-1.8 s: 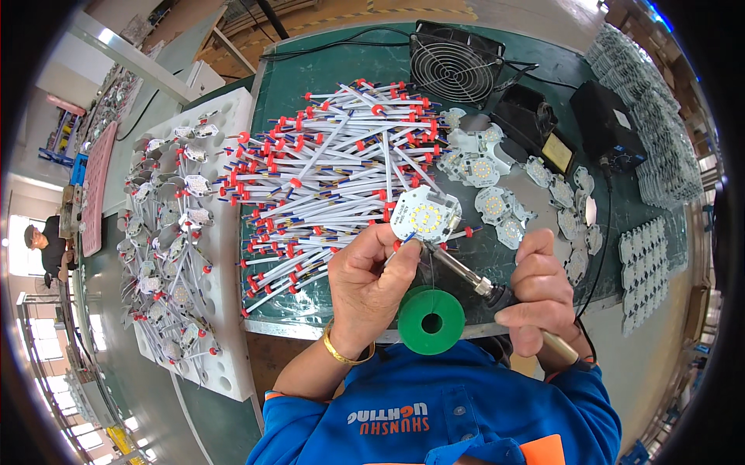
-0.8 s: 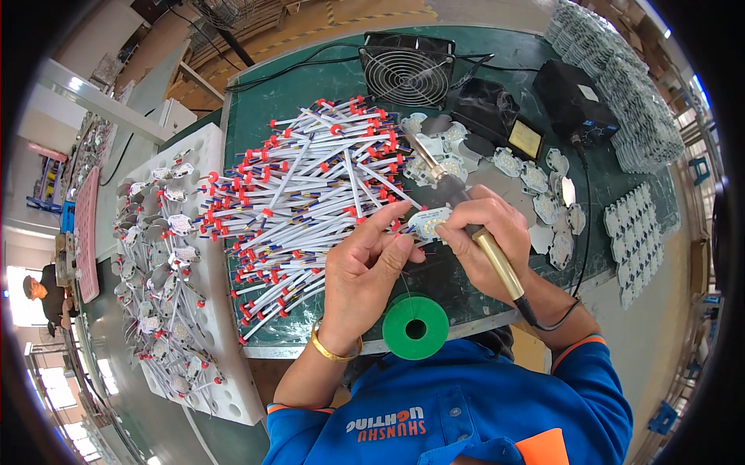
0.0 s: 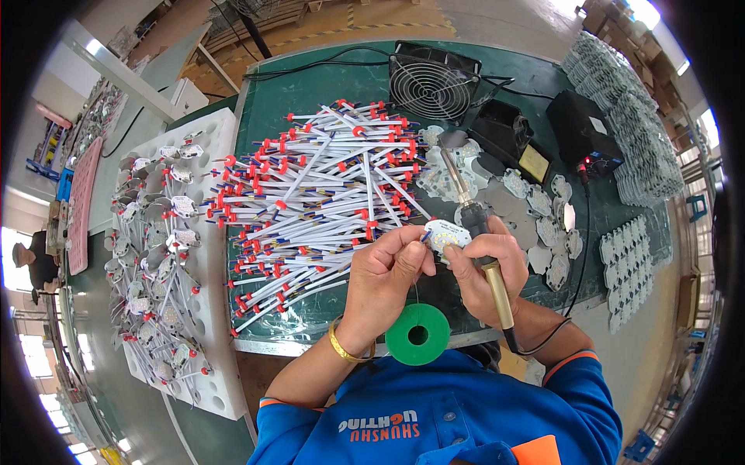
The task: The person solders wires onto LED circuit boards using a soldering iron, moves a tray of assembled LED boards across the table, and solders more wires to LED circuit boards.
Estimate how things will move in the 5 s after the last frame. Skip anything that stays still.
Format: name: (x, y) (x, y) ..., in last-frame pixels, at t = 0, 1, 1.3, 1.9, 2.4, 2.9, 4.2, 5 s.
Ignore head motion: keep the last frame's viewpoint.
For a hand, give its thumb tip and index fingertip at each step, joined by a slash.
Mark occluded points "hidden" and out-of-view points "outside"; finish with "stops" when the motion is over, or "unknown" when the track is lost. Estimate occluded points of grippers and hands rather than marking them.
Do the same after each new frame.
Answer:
soldering iron: (474, 219) (497, 317) (488, 317) (480, 316) (469, 248) (464, 238) (486, 194) (489, 175)
white LED circuit board: (446, 236) (420, 275) (423, 275) (424, 273) (428, 267) (445, 272) (448, 230) (377, 211)
white wire with red grommet: hidden hidden hidden hidden hidden hidden (445, 242) (431, 232)
left hand: (421, 242)/(431, 229) (397, 278)/(398, 266) (399, 281)/(401, 267) (399, 279)/(401, 267) (407, 264)/(409, 259) (423, 256)/(423, 253) (447, 254)/(444, 240) (422, 229)/(431, 224)
right hand: (447, 248)/(470, 248) (503, 334)/(496, 339) (495, 337)/(485, 341) (490, 333)/(475, 337) (463, 285)/(465, 273) (461, 270)/(470, 258) (476, 235)/(481, 212) (475, 221)/(496, 195)

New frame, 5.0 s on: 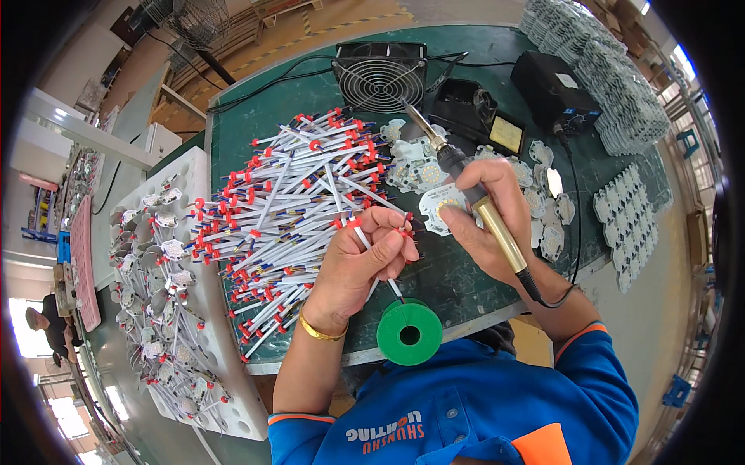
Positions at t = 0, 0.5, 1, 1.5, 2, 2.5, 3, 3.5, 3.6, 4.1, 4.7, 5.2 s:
soldering iron: (452, 160) (448, 158) (441, 182) (440, 171) (424, 183) (420, 192) (485, 264) (475, 314) (476, 313) (475, 315) (470, 312) (476, 300)
white LED circuit board: (346, 221) (343, 219) (346, 229) (345, 237) (357, 230) (364, 226) (308, 268) (318, 277) (320, 277) (318, 277) (317, 275) (319, 264)
white LED circuit board: (442, 208) (438, 206) (431, 221) (434, 215) (424, 227) (425, 234) (377, 247) (389, 253) (392, 253) (391, 254) (389, 250) (386, 243)
white wire with red grommet: (404, 231) (409, 235) (410, 238) (412, 241) (401, 244) (400, 248) (356, 275) (366, 282) (370, 282) (368, 283) (367, 280) (377, 268)
left hand: (393, 230)/(404, 222) (412, 243)/(413, 230) (411, 237)/(416, 226) (410, 239)/(409, 230) (414, 254)/(410, 233) (415, 254)/(409, 240) (368, 272)/(369, 276) (381, 280)/(381, 282) (382, 280)/(382, 280) (382, 282)/(381, 280) (381, 278)/(382, 279) (376, 274)/(381, 281)
right hand: (446, 211)/(462, 180) (443, 206)/(459, 178) (441, 224)/(452, 211) (442, 214)/(450, 198) (437, 229)/(440, 208) (432, 238)/(436, 217) (511, 341)/(490, 285) (491, 325)/(483, 332) (491, 323)/(482, 332) (489, 326)/(479, 337) (482, 327)/(472, 332) (488, 316)/(480, 317)

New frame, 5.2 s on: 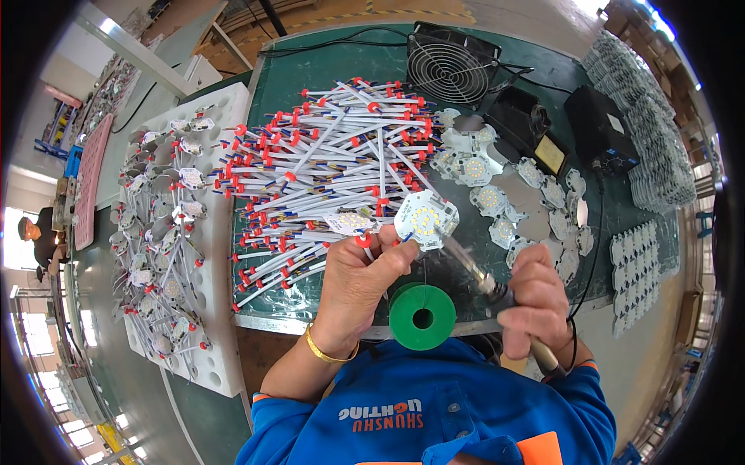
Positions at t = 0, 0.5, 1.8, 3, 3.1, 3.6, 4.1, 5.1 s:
soldering iron: (501, 296) (467, 195) (500, 267) (500, 291) (498, 254) (464, 223) (469, 229) (458, 174)
white LED circuit board: (350, 223) (380, 217) (371, 232) (376, 227) (374, 221) (380, 217) (355, 205) (362, 168)
white LED circuit board: (426, 219) (448, 229) (433, 258) (438, 259) (436, 253) (436, 244) (421, 229) (428, 225)
left hand: (406, 248)/(410, 256) (430, 244)/(431, 232) (405, 258)/(412, 246) (410, 256)/(417, 244) (410, 250)/(417, 240) (410, 241)/(415, 235) (391, 227)/(399, 219) (396, 201)/(405, 192)
right hand: (506, 316)/(503, 313) (459, 236)/(470, 225) (491, 310)/(496, 284) (504, 305)/(498, 305) (502, 283)/(498, 275) (449, 248)/(459, 244) (448, 241)/(466, 233) (455, 221)/(474, 210)

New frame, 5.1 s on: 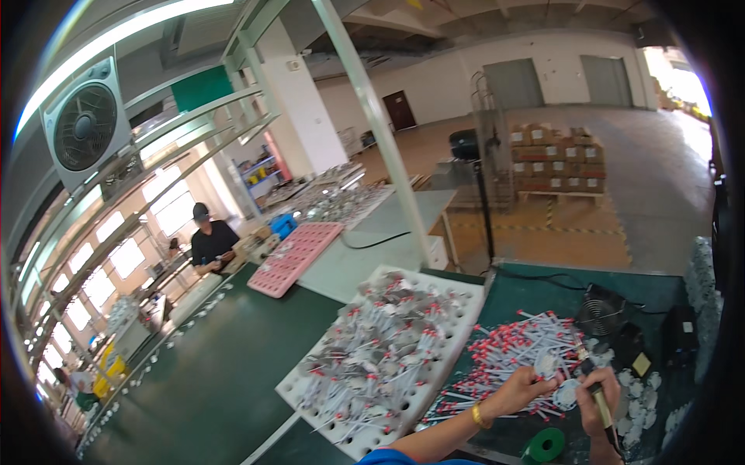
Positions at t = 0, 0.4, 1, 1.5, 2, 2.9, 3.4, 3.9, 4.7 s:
soldering iron: (587, 370) (599, 377) (602, 371) (642, 409) (620, 416) (612, 405) (606, 375) (607, 371) (604, 385)
white LED circuit board: (546, 365) (556, 374) (556, 381) (508, 372) (526, 397) (511, 358) (529, 393) stops
white LED circuit board: (567, 394) (571, 405) (578, 403) (511, 372) (529, 395) (532, 351) (536, 389) stops
white LED circuit board: (601, 425) (601, 425) (601, 425) (601, 425) (598, 433) (586, 427) (582, 401) (582, 398) (577, 406)
white wire with red grommet: hidden hidden (563, 401) (507, 402) (520, 392) (539, 376) hidden hidden hidden
white wire with red grommet: hidden hidden hidden (565, 404) (562, 409) (552, 355) (566, 394) stops
left hand: (556, 383)/(559, 380) (565, 388)/(560, 403) (565, 396)/(570, 392) (497, 389)/(507, 397) (548, 406)/(551, 404) (538, 359)/(545, 355) (558, 396)/(567, 393) (564, 402)/(566, 401) (560, 401)/(561, 398)
right hand: (580, 389)/(588, 385) (587, 394)/(596, 391) (589, 396)/(599, 390) (624, 425)/(628, 419) (598, 439)/(613, 422) (587, 428)/(601, 417) (586, 404)/(600, 388) (590, 395)/(603, 382) (585, 408)/(593, 398)

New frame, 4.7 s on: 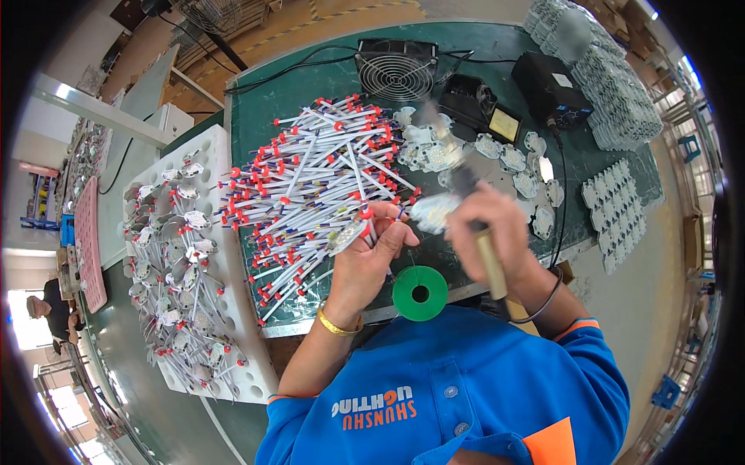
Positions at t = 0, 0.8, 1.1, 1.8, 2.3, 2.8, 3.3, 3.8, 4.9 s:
soldering iron: (464, 180) (430, 172) (420, 173) (478, 256) (476, 290) (475, 290) (476, 290) (474, 289) (461, 193)
white LED circuit board: (347, 238) (343, 241) (340, 246) (339, 271) (341, 279) (342, 280) (342, 281) (344, 279) (353, 259)
white LED circuit board: (353, 224) (361, 214) (357, 217) (347, 241) (350, 247) (350, 247) (350, 249) (352, 248) (366, 230)
white LED circuit board: (434, 213) (418, 216) (411, 220) (409, 226) (414, 231) (414, 232) (413, 232) (415, 232) (425, 227)
white wire with red grommet: (399, 219) (398, 228) (390, 234) (386, 249) (389, 255) (390, 255) (388, 256) (389, 256) hidden
left hand: (400, 221)/(399, 211) (405, 238)/(397, 219) (401, 242)/(390, 226) (398, 254)/(397, 255) (402, 258)/(399, 254) (402, 257)/(403, 262) (403, 259)/(401, 256) (404, 258)/(403, 254) (411, 250)/(408, 245)
right hand: (449, 221)/(453, 210) (437, 214)/(439, 194) (429, 218)/(430, 198) (491, 307)/(485, 268) (486, 301)/(480, 309) (486, 298)/(480, 305) (486, 297)/(481, 302) (484, 299)/(477, 305) (450, 234)/(456, 217)

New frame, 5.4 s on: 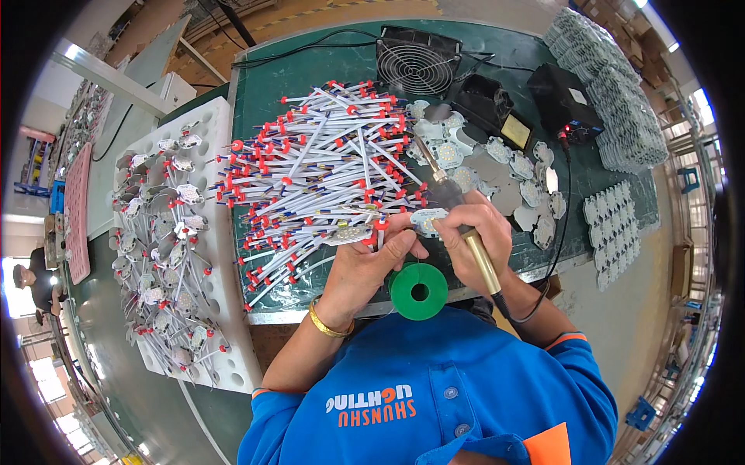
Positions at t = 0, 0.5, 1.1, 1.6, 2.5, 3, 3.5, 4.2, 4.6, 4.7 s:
soldering iron: (447, 194) (460, 204) (484, 224) (488, 294) (478, 288) (453, 226) (444, 218) (512, 191) (522, 184) (524, 186)
white LED circuit board: (347, 235) (351, 239) (354, 256) (356, 269) (351, 258) (343, 244) (340, 240) (341, 211) (313, 233) (319, 225)
white LED circuit board: (364, 210) (364, 214) (367, 230) (371, 240) (366, 230) (369, 223) (368, 217) (346, 203) (338, 205) (342, 196)
white LED circuit board: (430, 221) (435, 226) (432, 242) (435, 253) (432, 249) (432, 250) (429, 256) (347, 208) (327, 221) (331, 213)
left hand: (409, 235)/(413, 221) (409, 229)/(416, 221) (407, 248)/(410, 235) (412, 259)/(415, 244) (407, 254)/(410, 242) (406, 250)/(413, 239) (403, 243)/(412, 240) (324, 232)/(358, 230) (372, 231)/(376, 221) (377, 216)/(375, 205)
right hand: (438, 221)/(450, 220) (438, 228)/(455, 232) (469, 255)/(478, 247) (494, 309)/(488, 312) (486, 302)/(479, 303) (447, 251)/(456, 243) (449, 249)/(457, 231) (498, 215)/(504, 206) (507, 209)/(516, 192) (509, 211)/(518, 196)

